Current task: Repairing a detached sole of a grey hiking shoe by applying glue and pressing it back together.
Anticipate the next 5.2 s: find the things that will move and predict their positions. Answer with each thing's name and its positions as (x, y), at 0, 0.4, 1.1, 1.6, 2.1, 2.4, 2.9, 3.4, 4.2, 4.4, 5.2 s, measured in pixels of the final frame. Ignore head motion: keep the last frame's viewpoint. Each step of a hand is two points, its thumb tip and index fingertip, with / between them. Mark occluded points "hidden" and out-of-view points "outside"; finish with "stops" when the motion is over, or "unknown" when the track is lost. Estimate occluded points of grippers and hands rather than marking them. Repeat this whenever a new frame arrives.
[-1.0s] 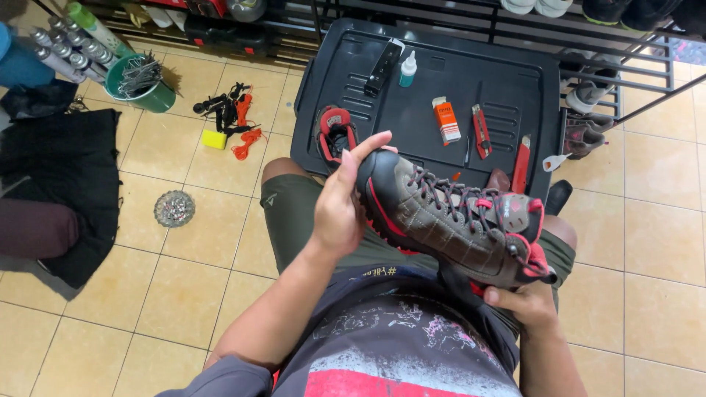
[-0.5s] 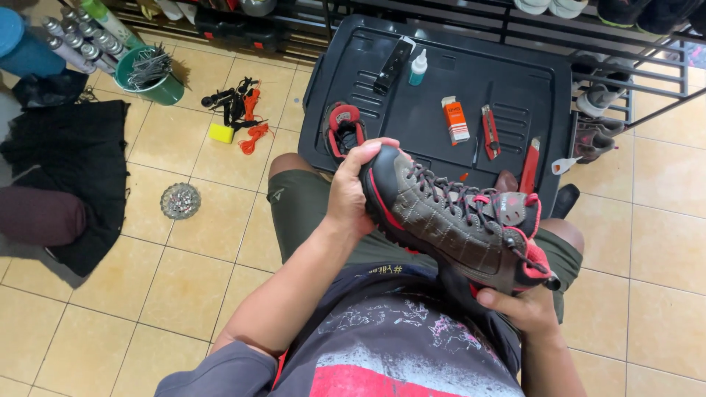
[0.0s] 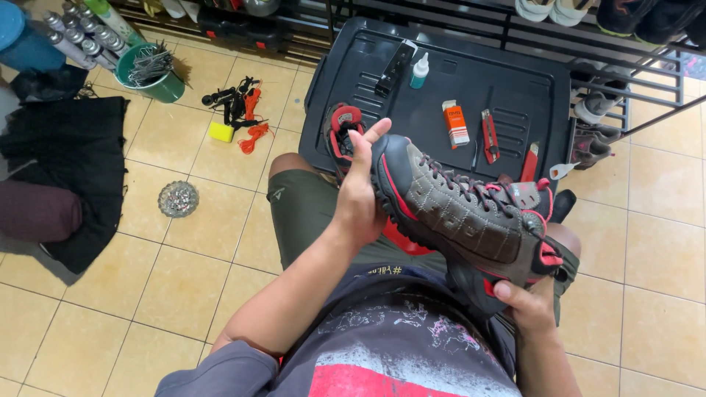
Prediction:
grey hiking shoe with red trim: (463, 221) (467, 213) (463, 217) (441, 214) (428, 215) (421, 215) (385, 223) (390, 225) (397, 224) (397, 217) (409, 199)
left hand: (350, 136)/(389, 121) (417, 171)/(389, 120) (402, 162)/(385, 124) (336, 145)/(353, 125) (336, 155)/(340, 129) (341, 158)/(337, 134) (259, 162)/(298, 144) (285, 161)/(306, 154) (305, 156)/(314, 148) (303, 145)/(315, 136) (370, 190)/(333, 156)
right hand: (498, 284)/(503, 234) (493, 286)/(498, 247) (489, 289)/(506, 235) (466, 275)/(479, 236) (455, 281)/(463, 239) (455, 282)/(453, 237) (425, 284)/(435, 236) (423, 286)/(431, 252) (428, 285)/(436, 252) (428, 276)/(440, 241) (439, 251)/(448, 211)

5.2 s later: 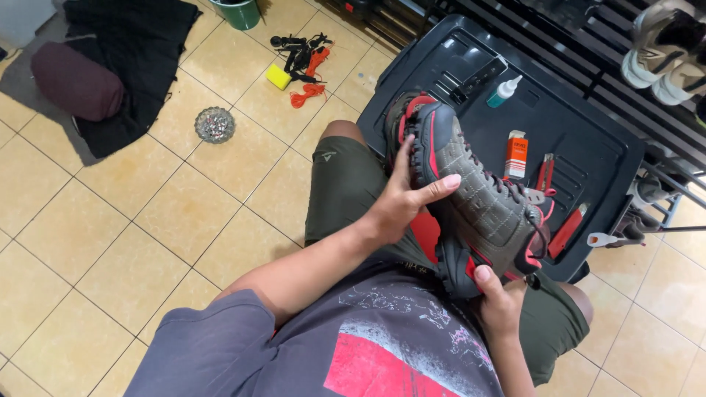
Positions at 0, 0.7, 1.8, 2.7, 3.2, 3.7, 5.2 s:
grey hiking shoe with red trim: (474, 204) (483, 190) (480, 189) (474, 235) (522, 201) (516, 210) (484, 269)
left hand: (452, 180)/(414, 135) (490, 192)/(465, 160) (492, 188)/(476, 174) (478, 196)/(500, 229) (506, 186)/(505, 125) (504, 162)/(533, 161) (511, 233)/(522, 202)
right hand: (482, 264)/(501, 231) (490, 256)/(497, 230) (474, 243)/(500, 232) (471, 300)/(500, 202) (551, 202)/(576, 181) (525, 209)/(592, 201) (521, 338)/(562, 299)

